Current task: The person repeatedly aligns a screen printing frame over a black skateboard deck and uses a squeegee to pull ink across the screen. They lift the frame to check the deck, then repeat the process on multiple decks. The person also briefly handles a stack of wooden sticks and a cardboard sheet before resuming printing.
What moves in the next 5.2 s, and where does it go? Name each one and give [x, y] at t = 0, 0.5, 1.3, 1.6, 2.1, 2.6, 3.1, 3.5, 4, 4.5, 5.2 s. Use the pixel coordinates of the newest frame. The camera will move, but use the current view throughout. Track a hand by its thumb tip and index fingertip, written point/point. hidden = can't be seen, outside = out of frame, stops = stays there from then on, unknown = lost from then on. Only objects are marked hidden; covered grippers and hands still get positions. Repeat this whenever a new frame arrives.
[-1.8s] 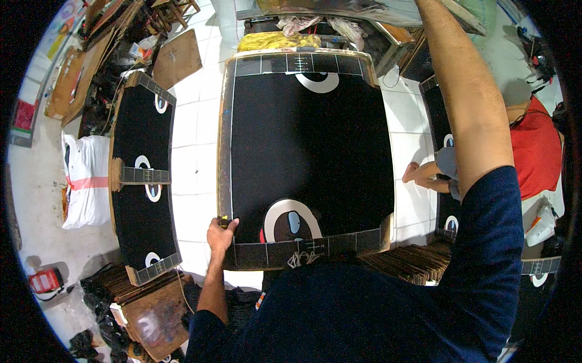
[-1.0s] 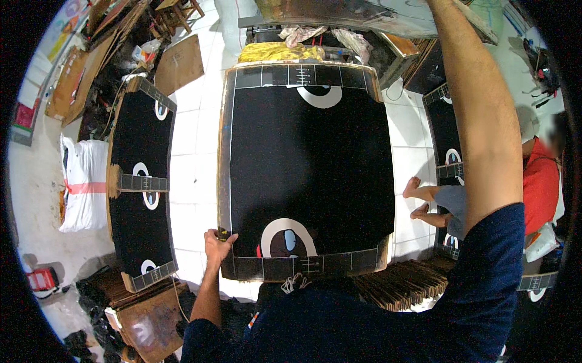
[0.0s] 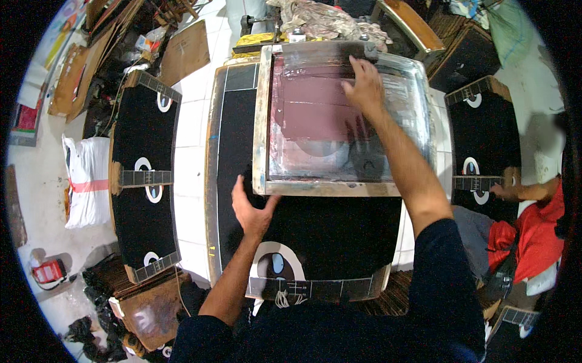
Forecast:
squeegee: [332, 60] [332, 63] [325, 102] [321, 82] [336, 87] [334, 103] [334, 100] [335, 115] [336, 119] [332, 67] [330, 92]
left hand: [276, 194]/[241, 179] [287, 203]/[251, 175] [281, 201]/[252, 174] [279, 202]/[249, 176] [275, 201]/[245, 175] [280, 198]/[250, 173] [284, 198]/[253, 172] stops
right hand: [344, 83]/[352, 57] [330, 67]/[329, 51] [329, 102]/[323, 96] [325, 81]/[319, 76] [339, 82]/[338, 78] [336, 101]/[334, 95] [329, 103]/[333, 90] [331, 120]/[331, 103] [333, 130]/[332, 112] [325, 74]/[325, 58] [332, 98]/[326, 81]

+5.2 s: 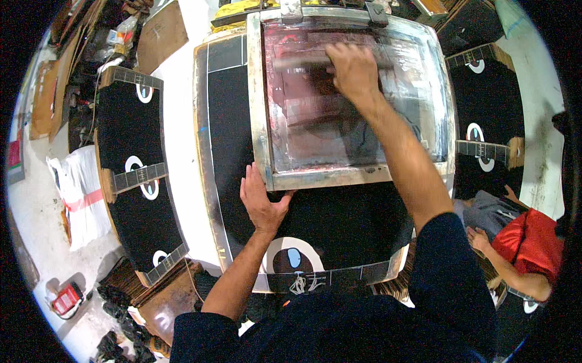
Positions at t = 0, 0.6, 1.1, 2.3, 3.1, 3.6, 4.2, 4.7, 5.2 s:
wooden screen printing frame: [350, 95] [351, 98] [356, 97] [352, 91] [373, 105] outside outside outside outside
squeegee: [335, 62] [335, 51] [341, 99] [340, 75] [365, 70] outside hidden hidden hidden
board with black printed fabric: hidden hidden hidden hidden hidden hidden [243, 189] [197, 194] [205, 308]
left hand: [293, 188]/[256, 165] [293, 188]/[255, 167] [297, 182]/[252, 159] [295, 188]/[253, 169] [284, 176]/[194, 146] [234, 226]/[238, 231] [246, 255]/[242, 250] [189, 239]/[189, 237] [269, 332]/[264, 335]
right hand: [338, 69]/[329, 50] [338, 58]/[328, 37] [347, 104]/[340, 92] [343, 83]/[341, 69] [409, 112]/[408, 87] unknown

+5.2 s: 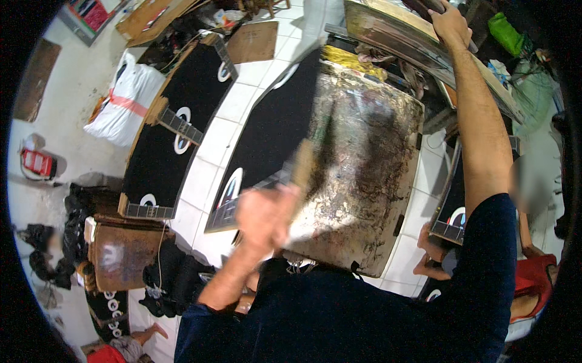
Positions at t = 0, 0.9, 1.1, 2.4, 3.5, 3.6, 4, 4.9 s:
wooden screen printing frame: [423, 53] [425, 55] [427, 56] [429, 52] [384, 125] [384, 124] [382, 127] [382, 131]
squeegee: [432, 9] hidden hidden hidden [380, 108] [383, 95] [377, 117] [374, 126]
board with black printed fabric: [268, 145] [312, 152] [340, 159] [337, 169] [341, 161] stops
left hand: [289, 206]/[295, 189] [208, 196]/[215, 207] [230, 190]/[235, 202] [251, 203]/[234, 196] [324, 171]/[306, 136] stops
right hand: [432, 11]/[440, 5] [436, 14]/[443, 6] [438, 14]/[446, 6] [437, 3]/outside [377, 111]/[380, 101] [379, 100]/[381, 90] [377, 120]/[378, 108] [375, 132]/[375, 120]

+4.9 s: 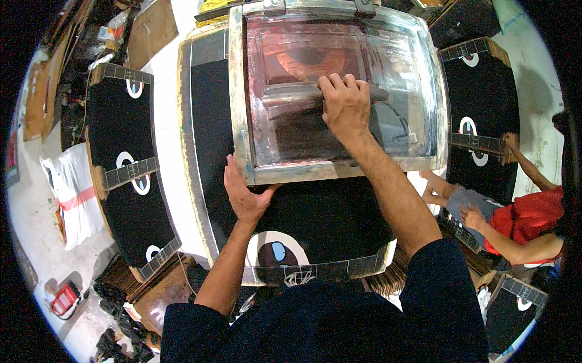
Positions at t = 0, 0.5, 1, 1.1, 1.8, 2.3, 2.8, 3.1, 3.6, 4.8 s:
wooden screen printing frame: [340, 91] [336, 92] [335, 90] [334, 90] [339, 98] [335, 116] [444, 1] outside outside outside
squeegee: [326, 93] [324, 71] [329, 85] [328, 86] [336, 118] [410, 69] hidden hidden hidden hidden
board with black printed fabric: hidden hidden hidden hidden hidden hidden hidden hidden [212, 173] [246, 178]
left hand: [278, 181]/[233, 156] [274, 183]/[229, 158] [271, 184]/[230, 160] [271, 185]/[230, 160] [271, 182]/[229, 156] [230, 169]/[146, 123] [242, 247]/[244, 250] [243, 254]/[240, 250] [207, 244]/[203, 242] [217, 243]/[199, 242]
right hand: [329, 100]/[323, 85] [330, 73]/[324, 62] [333, 90]/[327, 72] [334, 91]/[327, 73] [343, 121]/[336, 106] [441, 81]/[448, 55] unknown

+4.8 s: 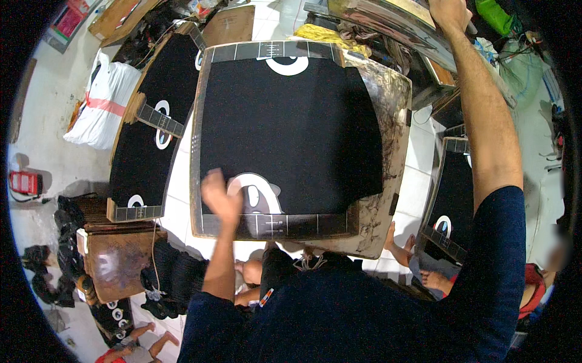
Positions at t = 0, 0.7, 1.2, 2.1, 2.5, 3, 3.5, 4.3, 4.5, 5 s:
wooden screen printing frame: [409, 32] [433, 39] [443, 54] [415, 17] [392, 76] [369, 103] [362, 103] stops
squeegee: hidden hidden hidden outside [394, 67] [389, 84] [383, 81] stops
board with black printed fabric: [286, 141] [332, 152] [320, 160] [326, 148] [328, 144] stops
left hand: [236, 182]/[219, 175] [219, 177]/[223, 189] [235, 201]/[222, 194] [242, 189]/[221, 181] [292, 81]/[309, 86] [313, 154]/[293, 119] [312, 153]/[289, 121] unknown
right hand: outside outside outside outside [404, 80]/[404, 67] [386, 88]/[390, 67] [379, 82]/[377, 61] [369, 83]/[368, 60] stops

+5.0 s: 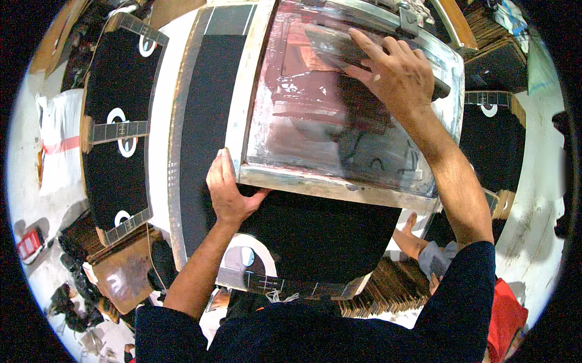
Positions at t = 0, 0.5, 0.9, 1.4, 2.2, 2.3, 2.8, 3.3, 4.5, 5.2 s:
wooden screen printing frame: [350, 98] [351, 99] [350, 99] [351, 98] [353, 102] [353, 102] [355, 100] [352, 100] [351, 107] [360, 106]
squeegee: [375, 62] [375, 61] [374, 58] [368, 52] [350, 93] [345, 99] [341, 108] [352, 34] [348, 59] [346, 97]
right hand: [357, 68]/[352, 30] [358, 68]/[350, 31] [359, 67]/[351, 31] [355, 63]/[358, 23] [343, 101]/[347, 79] [339, 105]/[343, 83] [337, 117]/[338, 93] [339, 39]/[347, 23] [345, 64]/[343, 44] [345, 92]/[344, 82]

